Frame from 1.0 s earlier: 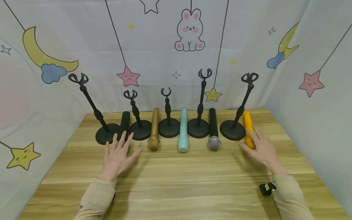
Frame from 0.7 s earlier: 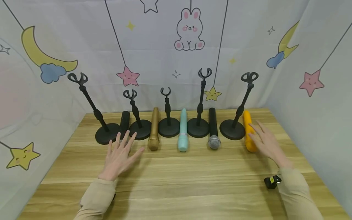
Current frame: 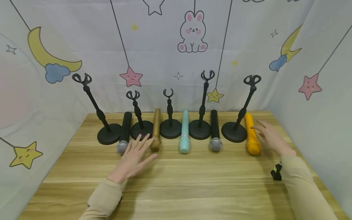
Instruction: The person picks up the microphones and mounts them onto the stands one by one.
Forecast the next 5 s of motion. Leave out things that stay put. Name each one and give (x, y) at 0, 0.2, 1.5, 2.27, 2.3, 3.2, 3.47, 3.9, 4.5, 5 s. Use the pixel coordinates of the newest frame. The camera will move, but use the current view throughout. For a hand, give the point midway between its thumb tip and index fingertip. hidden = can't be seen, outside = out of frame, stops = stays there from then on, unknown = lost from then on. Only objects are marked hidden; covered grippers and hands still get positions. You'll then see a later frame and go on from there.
orange microphone: (251, 133) (251, 133) (256, 132) (266, 131) (266, 131) (270, 132) (271, 133) (275, 134) (277, 134) (278, 134)
right hand: (250, 131) (250, 134) (249, 134) (256, 127) (256, 127) (259, 126) (261, 126) (265, 127) (268, 127) (269, 126)

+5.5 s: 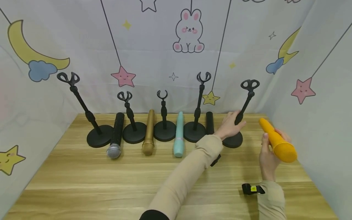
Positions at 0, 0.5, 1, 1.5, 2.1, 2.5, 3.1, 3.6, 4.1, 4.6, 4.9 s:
orange microphone: (276, 139) (278, 140) (278, 140) (276, 139) (272, 139) (268, 139) (261, 137) (249, 132) (238, 113) (224, 104) (216, 100)
black microphone stand: (239, 117) (244, 126) (240, 138) (233, 150) (210, 158) (202, 155) (198, 146) stops
left hand: (239, 116) (244, 127) (239, 141) (233, 152) (211, 161) (203, 157) (198, 147) (199, 145) (198, 145) (199, 146) (200, 147)
right hand: (266, 130) (267, 130) (267, 130) (265, 130) (261, 130) (258, 131) (250, 129) (236, 124) (222, 106) (209, 98) (202, 96)

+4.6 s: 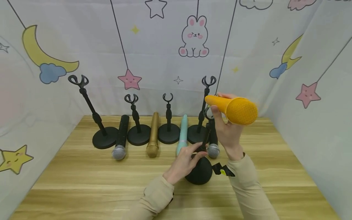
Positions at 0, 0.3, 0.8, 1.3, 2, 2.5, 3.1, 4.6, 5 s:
orange microphone: (230, 107) (222, 103) (220, 104) (218, 105) (216, 105) (216, 109) (214, 120) (216, 100) (231, 97)
left hand: (204, 148) (205, 149) (204, 150) (203, 149) (204, 149) (205, 148) (204, 147) (206, 146) (208, 130)
right hand: (215, 101) (208, 99) (201, 104) (202, 106) (203, 108) (200, 108) (198, 110) (202, 108) (215, 95)

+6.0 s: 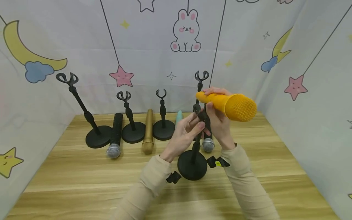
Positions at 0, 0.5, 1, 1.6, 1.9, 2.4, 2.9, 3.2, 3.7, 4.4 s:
orange microphone: (223, 103) (209, 111) (208, 110) (208, 118) (209, 118) (208, 117) stops
left hand: (203, 116) (201, 123) (202, 122) (202, 121) (201, 123) (197, 137) (196, 145) (196, 147) (194, 151) (196, 149)
right hand: (205, 97) (194, 101) (192, 100) (187, 108) (188, 108) (195, 111) unknown

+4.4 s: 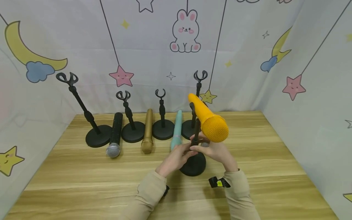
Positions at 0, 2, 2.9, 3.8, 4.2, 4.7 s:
orange microphone: (206, 116) (203, 131) (203, 131) (202, 131) (203, 132) (223, 140)
black microphone stand: (195, 143) (195, 147) (195, 147) (195, 147) (196, 146) (210, 153)
left hand: (195, 149) (193, 154) (194, 154) (194, 153) (191, 155) (178, 148)
right hand: (188, 143) (192, 143) (189, 143) (189, 143) (189, 144) (203, 152)

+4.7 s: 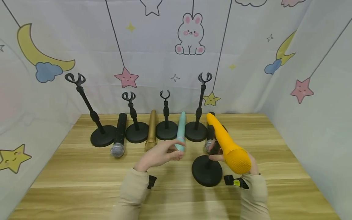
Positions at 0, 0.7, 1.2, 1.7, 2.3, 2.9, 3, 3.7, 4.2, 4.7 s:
orange microphone: (227, 142) (263, 135) (266, 118) (263, 107) (259, 101) stops
black microphone stand: (213, 155) (245, 147) (248, 132) (246, 122) (243, 117) stops
right hand: (207, 153) (236, 146) (238, 129) (237, 120) (235, 115) (235, 113) (235, 113) (237, 123) (226, 133) (214, 131)

